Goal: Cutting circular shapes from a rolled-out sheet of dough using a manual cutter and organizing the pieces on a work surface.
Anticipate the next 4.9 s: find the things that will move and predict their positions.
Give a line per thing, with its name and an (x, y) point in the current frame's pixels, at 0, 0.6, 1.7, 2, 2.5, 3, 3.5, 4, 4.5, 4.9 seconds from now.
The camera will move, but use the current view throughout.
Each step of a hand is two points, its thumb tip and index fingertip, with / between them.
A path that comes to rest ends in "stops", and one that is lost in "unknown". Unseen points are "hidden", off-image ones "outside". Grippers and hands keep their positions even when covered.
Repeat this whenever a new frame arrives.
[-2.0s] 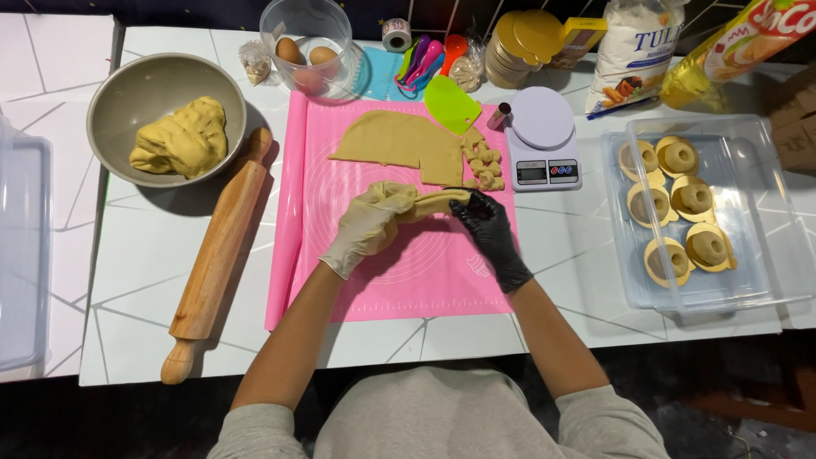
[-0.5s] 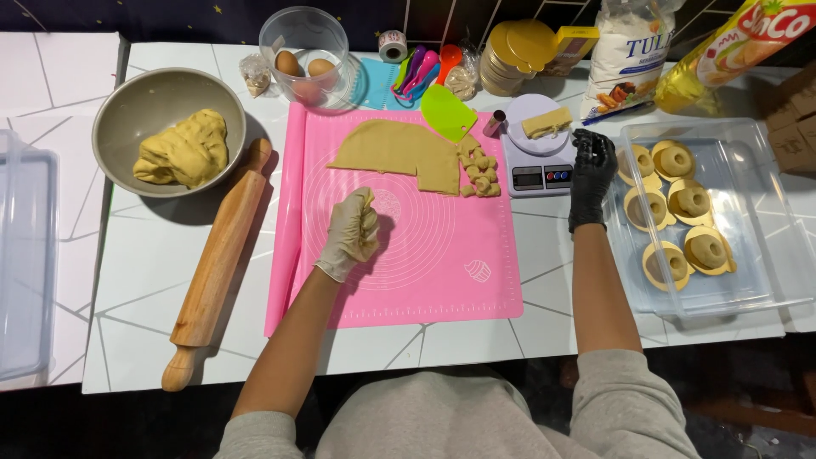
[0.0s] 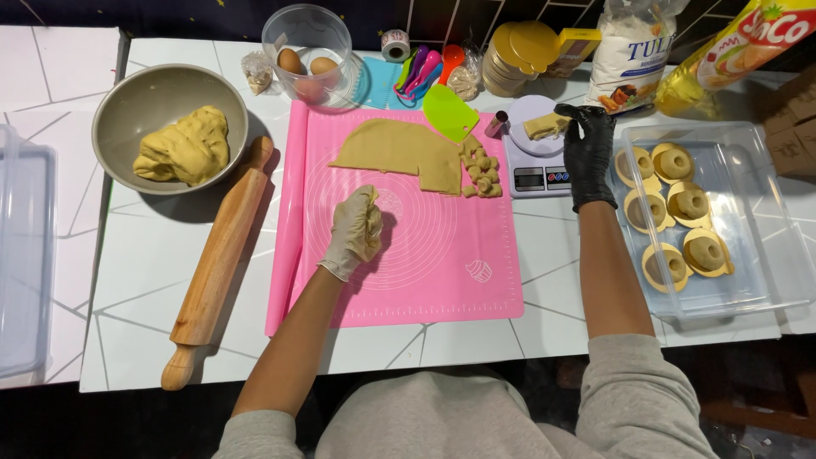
strip of yellow dough: (543, 125) (545, 126) (419, 238) (406, 246) (417, 239) (427, 238) (427, 238) (445, 229) (445, 231) (427, 237)
green plastic dough scraper: (449, 112) (449, 112) (449, 112) (449, 112) (449, 112) (439, 106) (460, 107) (466, 221) (458, 218) (474, 244)
left hand: (374, 189)/(365, 210) (377, 189)/(368, 206) (401, 231)/(407, 222) (412, 230)/(411, 228) (364, 228)/(368, 229) (401, 236)/(397, 216) (426, 233)/(410, 240) (387, 234)/(436, 228) (419, 233)/(439, 223) (419, 241)/(418, 211)
right hand: (568, 115)/(555, 108) (561, 132)/(559, 111) (437, 238)/(438, 213) (415, 253)/(407, 227) (462, 230)/(461, 211) (440, 126)/(447, 99) (464, 115)/(468, 82) (466, 224)/(477, 210) (457, 219)/(473, 215) (479, 241)/(475, 213)

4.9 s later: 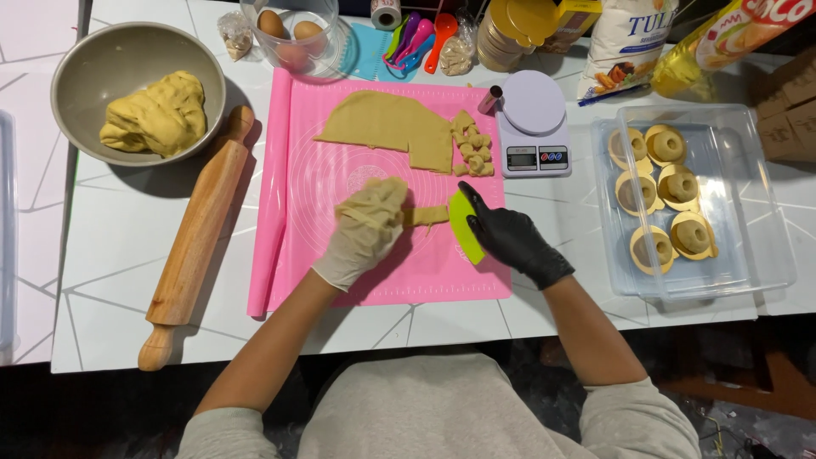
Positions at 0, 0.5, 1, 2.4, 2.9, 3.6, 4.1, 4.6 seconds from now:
strip of yellow dough: (422, 215) (422, 215) (414, 218) (424, 188) (511, 130) (541, 107) stops
green plastic dough scraper: (465, 226) (475, 89) (443, 83) (453, 84) stops
left hand: (409, 222)/(409, 191) (388, 226)/(369, 204) (391, 204)/(388, 210) (419, 183)/(408, 178) (391, 169)/(385, 171) (343, 157)/(387, 162) (345, 158)/(393, 165) (368, 158)/(390, 176)
right hand: (471, 222)/(467, 193) (486, 94)/(490, 66) (439, 113)/(439, 100) (431, 188)/(438, 169) (516, 118)/(518, 111) (601, 143)/(585, 152) (613, 148)/(589, 160) (458, 218)/(470, 191)

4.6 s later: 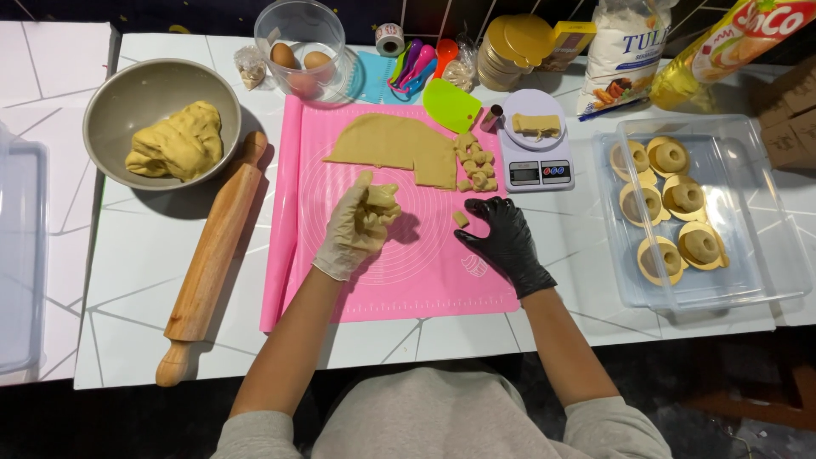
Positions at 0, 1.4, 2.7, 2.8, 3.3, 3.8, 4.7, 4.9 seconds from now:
left hand: (367, 178)/(388, 194) (374, 183)/(408, 179) (359, 178)/(396, 165) (366, 178)/(403, 170) (326, 185)/(369, 157) (343, 180)/(361, 161) (356, 179)/(390, 166) (356, 182)/(390, 170)
right hand: (457, 233)/(468, 206) (387, 204)/(386, 199) (384, 202)/(389, 187) (389, 199)/(393, 184) (362, 222)/(359, 205) (365, 226)/(364, 213) (355, 230)/(354, 225) (361, 223)/(366, 211)

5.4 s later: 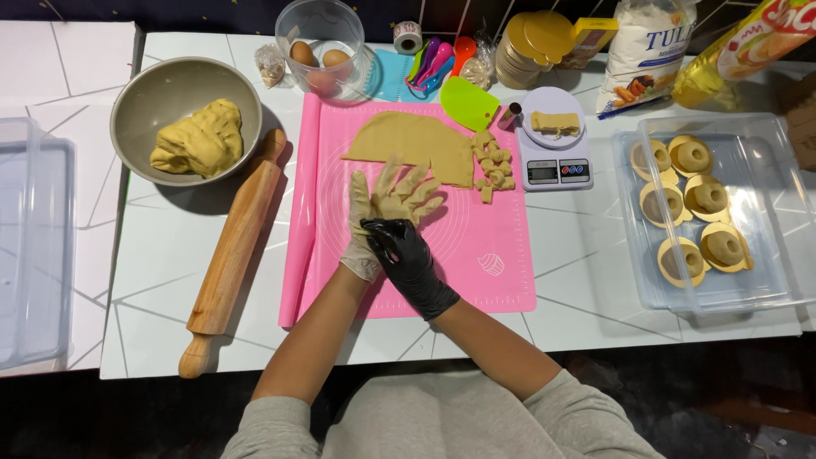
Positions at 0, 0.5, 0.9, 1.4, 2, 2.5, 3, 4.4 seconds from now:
left hand: (364, 189)/(401, 154) (347, 184)/(391, 152) (372, 190)/(406, 158) (363, 175)/(400, 151) (365, 163)/(415, 136) (363, 165)/(397, 140) (348, 178)/(400, 139) (369, 162)/(370, 190)
right hand: (364, 237)/(364, 226) (391, 236)/(389, 227) (404, 220)/(401, 210) (383, 257)/(381, 250) (372, 250)/(372, 239) (364, 272)/(365, 270) (379, 277)/(379, 265) (546, 123)/(562, 115)

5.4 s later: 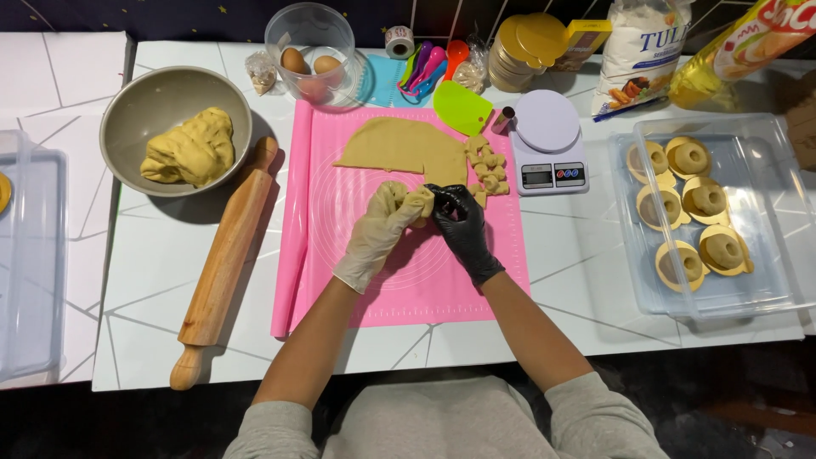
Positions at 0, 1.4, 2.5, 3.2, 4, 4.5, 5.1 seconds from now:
strip of yellow dough: (422, 201) (430, 200) (430, 198) (428, 203) (446, 197) (440, 198) (440, 209)
left hand: (425, 198)/(414, 200) (440, 203)/(438, 197) (423, 197)/(423, 190) (426, 202)/(419, 200) (358, 169)/(385, 183) (377, 171)/(400, 173) (382, 174)/(402, 167)
right hand: (427, 204)/(432, 189) (423, 206)/(434, 189) (436, 198)/(436, 195) (436, 195)/(438, 192) (445, 192)/(432, 194) (447, 185)/(433, 196) (438, 193)/(440, 211)

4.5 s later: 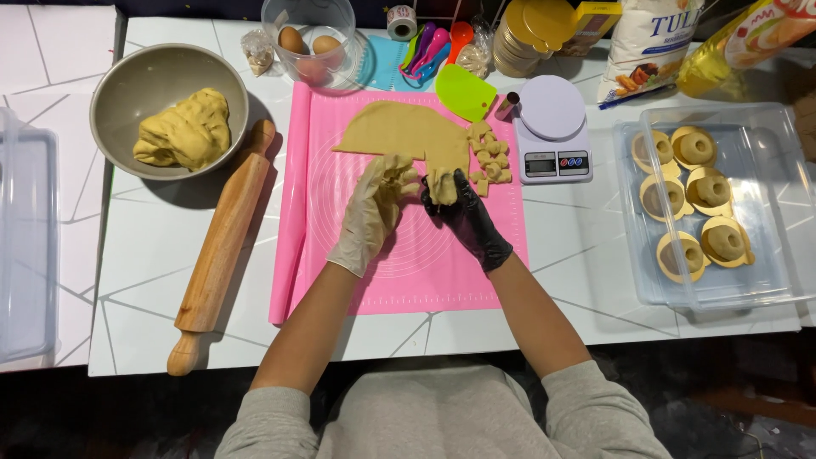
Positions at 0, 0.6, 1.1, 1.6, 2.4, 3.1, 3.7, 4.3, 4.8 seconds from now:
right hand: (449, 173)/(435, 184) (440, 181)/(442, 200) (433, 183)/(434, 196) (447, 182)/(434, 177) (454, 182)/(444, 186) (435, 185)/(429, 180) (440, 185)/(439, 181) (448, 183)/(444, 177) (444, 193)/(437, 177)

